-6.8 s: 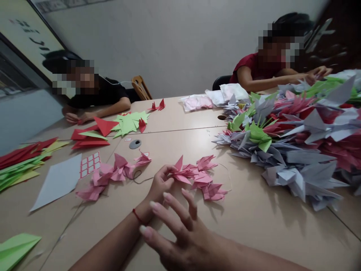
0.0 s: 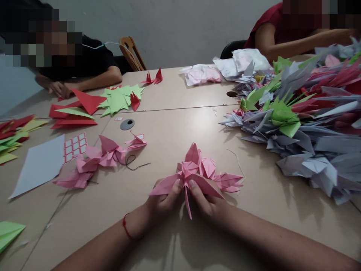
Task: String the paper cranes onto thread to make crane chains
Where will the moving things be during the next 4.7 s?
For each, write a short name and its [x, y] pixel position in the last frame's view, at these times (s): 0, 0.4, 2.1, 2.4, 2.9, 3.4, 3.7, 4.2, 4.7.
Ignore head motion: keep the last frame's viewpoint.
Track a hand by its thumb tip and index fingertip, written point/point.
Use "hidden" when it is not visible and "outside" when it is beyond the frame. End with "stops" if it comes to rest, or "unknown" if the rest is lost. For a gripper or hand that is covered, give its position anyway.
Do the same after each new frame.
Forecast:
pink paper crane chain on white thread: [195, 175] [195, 173] [192, 177] [186, 178] [181, 174] [184, 183] [190, 186] [189, 184] [196, 191]
left hand: [182, 182]/[188, 192] [180, 177]/[188, 185] [177, 173]/[177, 191] [175, 187]/[173, 195] [161, 179]/[163, 181] [155, 168]/[157, 163] [167, 175]/[165, 189] [186, 184]/[188, 199] [189, 199]/[189, 216]
right hand: [192, 183]/[185, 195] [190, 181]/[177, 189] unknown

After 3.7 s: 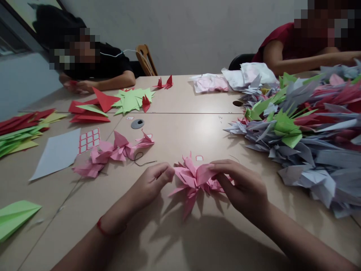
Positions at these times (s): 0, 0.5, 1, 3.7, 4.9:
pink paper crane chain on white thread: [195, 181] [194, 179] [200, 187] [201, 195] [204, 198]
left hand: [176, 169]/[171, 183] [191, 179]/[192, 193] [193, 193]/[192, 209] [190, 193]/[194, 214] unknown
right hand: [218, 173]/[208, 173] [214, 180]/[218, 169] [204, 197]/[203, 210] [201, 207]/[202, 226] [207, 202]/[207, 219]

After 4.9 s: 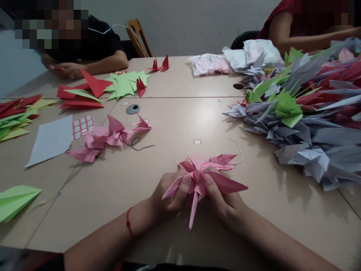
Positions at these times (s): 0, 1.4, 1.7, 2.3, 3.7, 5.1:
pink paper crane chain on white thread: [200, 175] [201, 178] [200, 176] [199, 175] [182, 157] [186, 155]
right hand: [204, 178]/[204, 193] [213, 182]/[209, 206] [204, 180]/[201, 194] [204, 182]/[199, 197] [210, 153]/[215, 160] [202, 175]/[199, 179]

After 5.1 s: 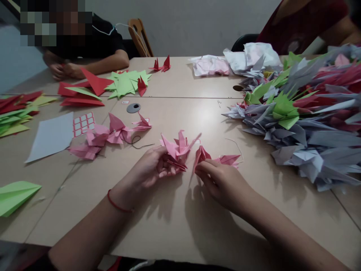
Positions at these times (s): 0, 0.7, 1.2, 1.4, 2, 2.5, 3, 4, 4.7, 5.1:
pink paper crane chain on white thread: [185, 154] [187, 151] [188, 157] [190, 162] [197, 162] [194, 163] [191, 162] [186, 162] [176, 166] [188, 167]
left hand: [173, 150]/[178, 157] [174, 156]/[181, 155] [172, 148]/[172, 157] [174, 151]/[168, 162] [180, 156]/[184, 156] [190, 172]/[196, 169] [190, 178]/[199, 172] [188, 170]/[191, 173] [172, 163]/[175, 167] [166, 160]/[174, 161]
right hand: [200, 174]/[197, 177] [190, 170]/[180, 161] [203, 165]/[197, 170] [201, 167]/[197, 173] [206, 164]/[203, 164] [203, 158]/[203, 156] [197, 165]/[200, 162] [211, 171]/[206, 163] [182, 179]/[180, 162] [204, 166]/[201, 173]

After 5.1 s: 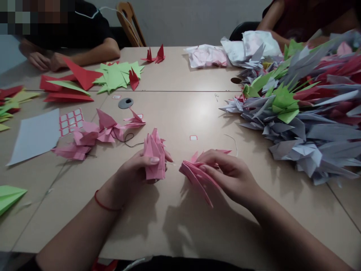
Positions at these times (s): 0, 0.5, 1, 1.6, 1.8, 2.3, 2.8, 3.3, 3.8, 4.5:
pink paper crane chain on white thread: [183, 166] [191, 167] [183, 170] [185, 171] [185, 169] [183, 165] [197, 146] [192, 145] [193, 150] [193, 156]
left hand: [160, 160]/[168, 160] [166, 167]/[175, 152] [159, 153]/[181, 152] [182, 159]/[189, 167] [187, 171]/[189, 167] [183, 173]/[174, 156] [197, 141]/[191, 137] [191, 136]/[191, 139] [194, 141]/[190, 135] [183, 130]/[194, 148]
right hand: [201, 166]/[198, 173] [206, 166]/[201, 161] [202, 169]/[197, 169] [201, 163]/[202, 171] [198, 167]/[198, 171] [208, 170]/[197, 173] [206, 141]/[205, 137] [204, 141]/[205, 138] [200, 144]/[204, 156] [197, 159]/[198, 159]

